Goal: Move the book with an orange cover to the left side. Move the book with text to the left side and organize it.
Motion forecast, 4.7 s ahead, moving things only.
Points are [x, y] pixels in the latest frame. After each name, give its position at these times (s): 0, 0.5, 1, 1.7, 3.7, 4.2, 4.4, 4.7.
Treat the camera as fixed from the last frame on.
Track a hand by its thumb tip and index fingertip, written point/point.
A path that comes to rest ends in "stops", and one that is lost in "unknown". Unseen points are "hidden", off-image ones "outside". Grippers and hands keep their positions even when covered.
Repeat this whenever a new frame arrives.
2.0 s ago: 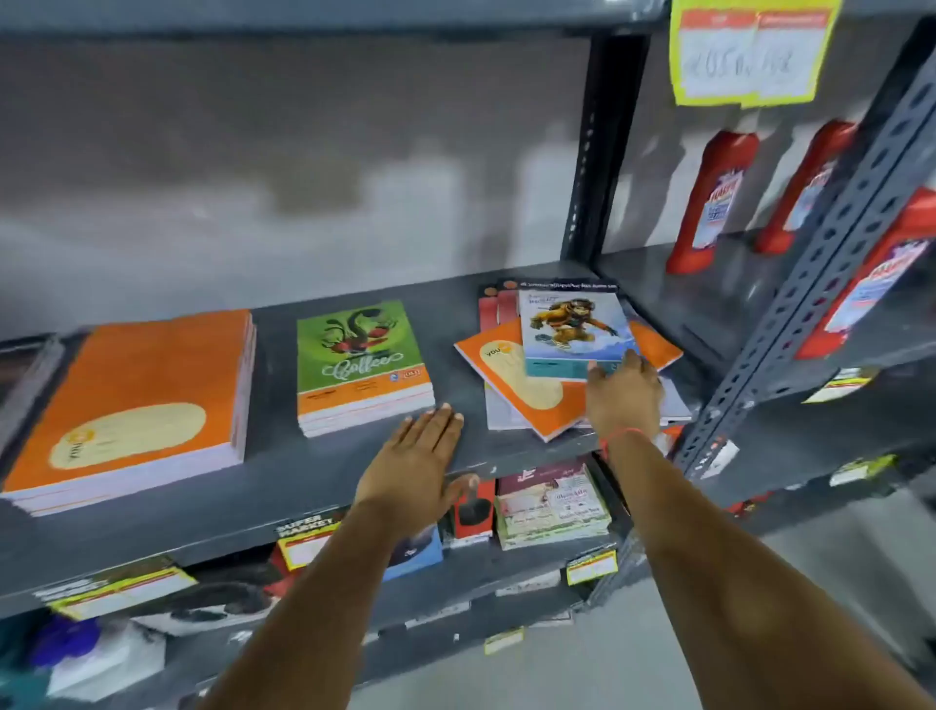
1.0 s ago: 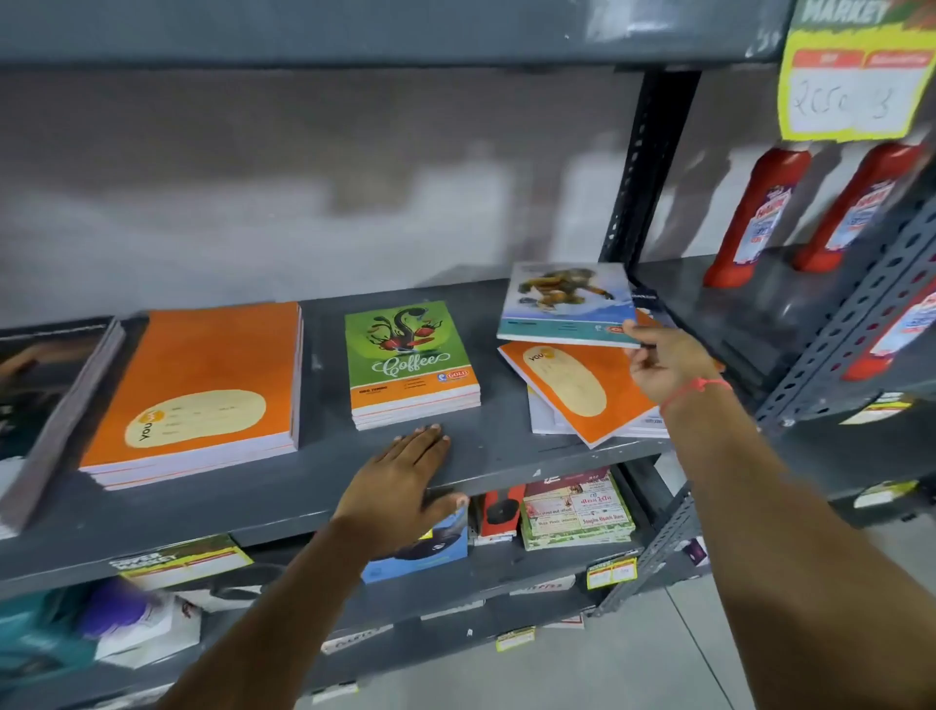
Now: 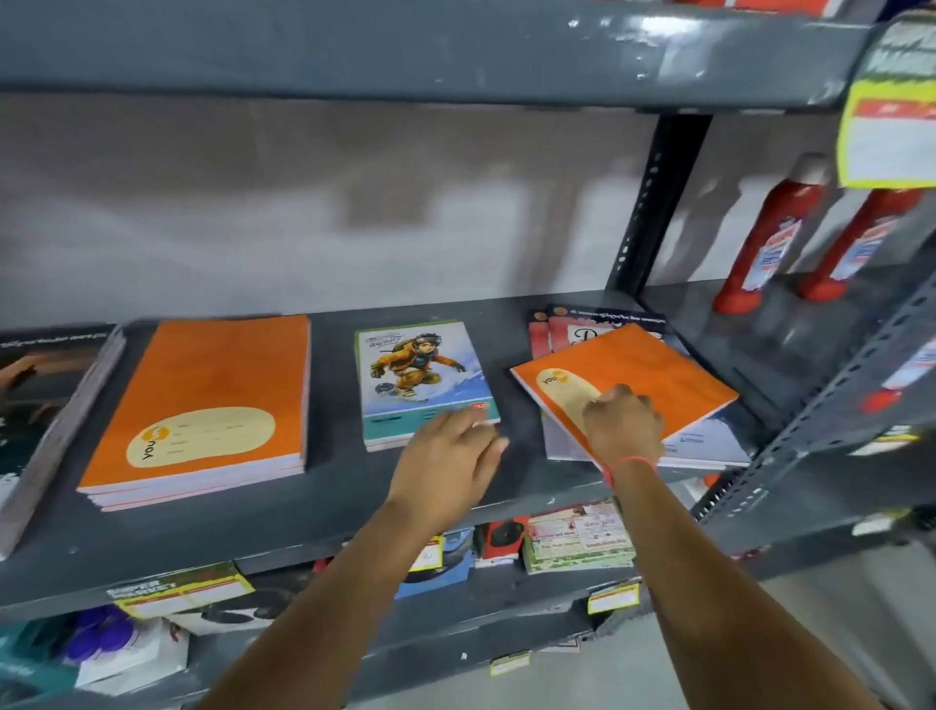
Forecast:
orange notebook: [624, 388] [638, 397] [516, 311] [180, 402] [208, 401] stops
"Present is a gift" book: [680, 430] [680, 430] [680, 430] [680, 430] hidden hidden [10, 401] [28, 441]
left hand: [496, 441]/[485, 452] [535, 372]/[530, 372] [417, 350]/[417, 345] [98, 469]/[85, 463] unknown
right hand: [598, 402]/[612, 401] [621, 465]/[616, 466] [552, 376]/[551, 373] [250, 443]/[281, 451] unknown

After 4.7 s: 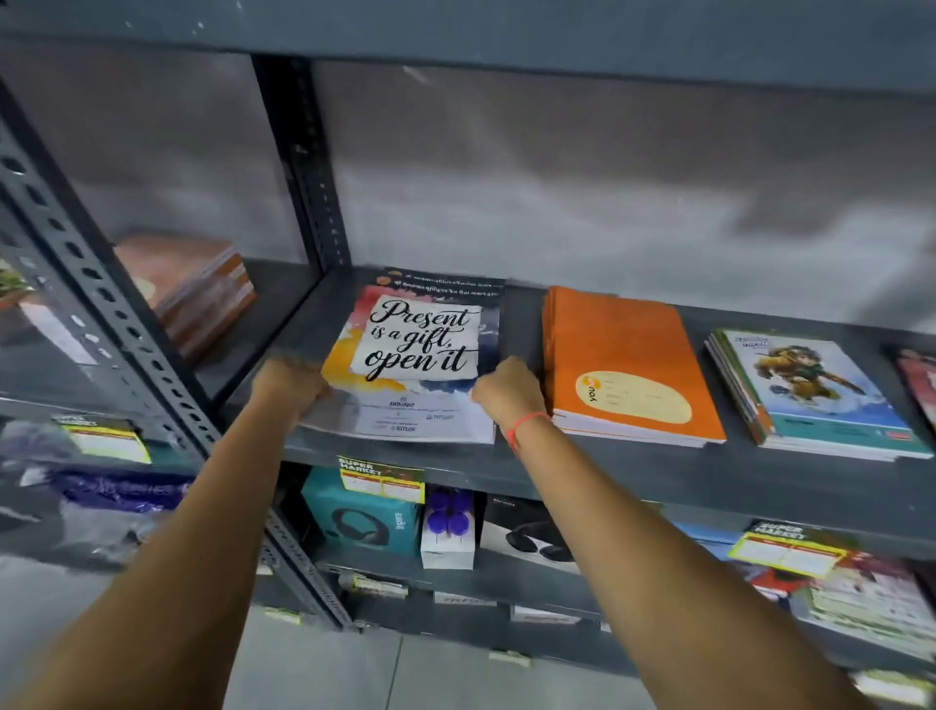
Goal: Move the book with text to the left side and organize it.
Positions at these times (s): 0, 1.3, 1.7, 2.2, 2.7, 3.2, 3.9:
"Present is a gift" book: [414, 356] hidden [330, 342] [330, 342] [330, 342] hidden hidden
"Present is a gift" book: [920, 381] outside outside outside [561, 317] [415, 359] [418, 358]
left hand: [322, 392]/[321, 383] outside outside outside [480, 354]/[478, 345] [328, 399]/[327, 393] [334, 309]/[374, 331]
right hand: [481, 390]/[488, 380] outside outside outside [643, 358]/[672, 350] [458, 405]/[485, 410] [492, 328]/[460, 345]

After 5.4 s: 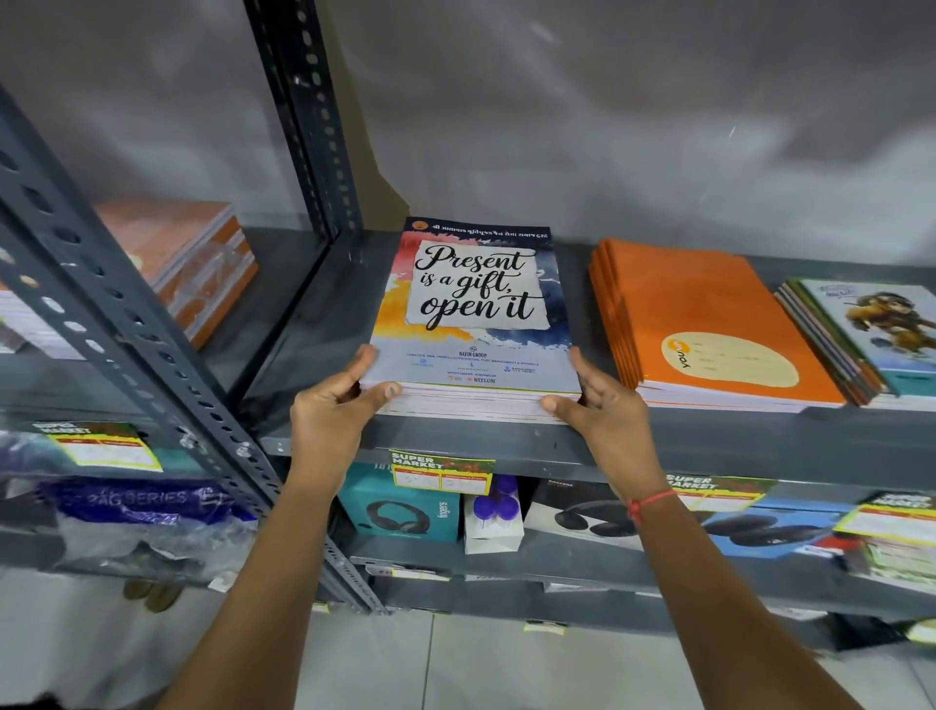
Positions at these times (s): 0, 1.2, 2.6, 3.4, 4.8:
left hand: [393, 387]/[375, 353] [384, 402]/[359, 349] [384, 409]/[364, 344] [378, 398]/[359, 354] [475, 210]/[464, 252]
right hand: [542, 406]/[566, 351] [547, 418]/[570, 359] [547, 416]/[562, 358] [547, 407]/[569, 358] [439, 452]/[460, 474]

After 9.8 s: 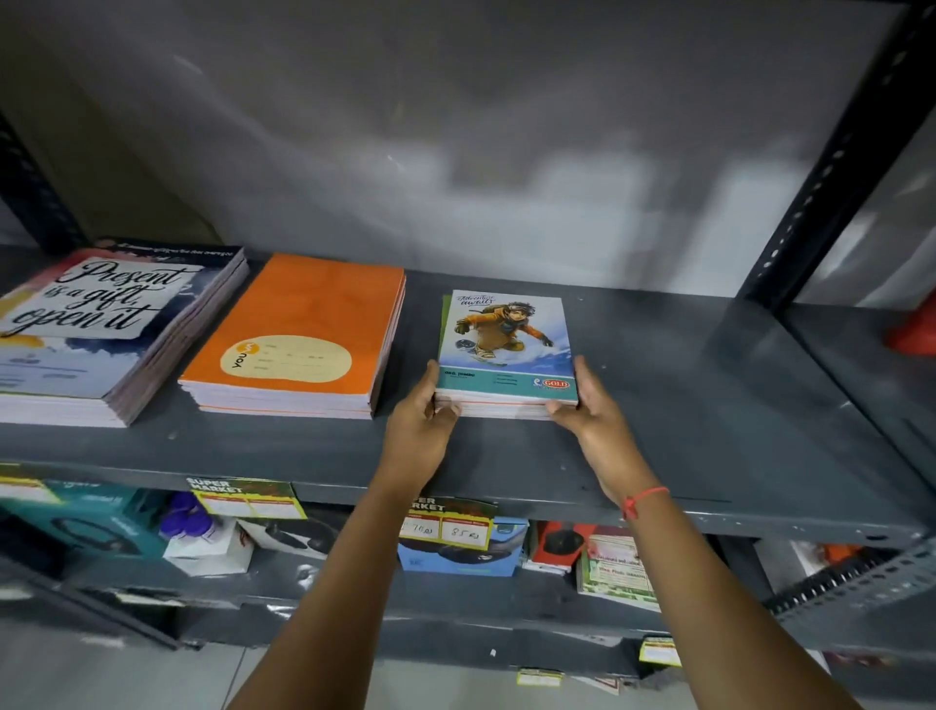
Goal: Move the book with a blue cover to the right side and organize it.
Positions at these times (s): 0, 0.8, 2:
left hand: [453, 399]/[432, 358] [448, 391]/[430, 354] [447, 375]/[435, 357]

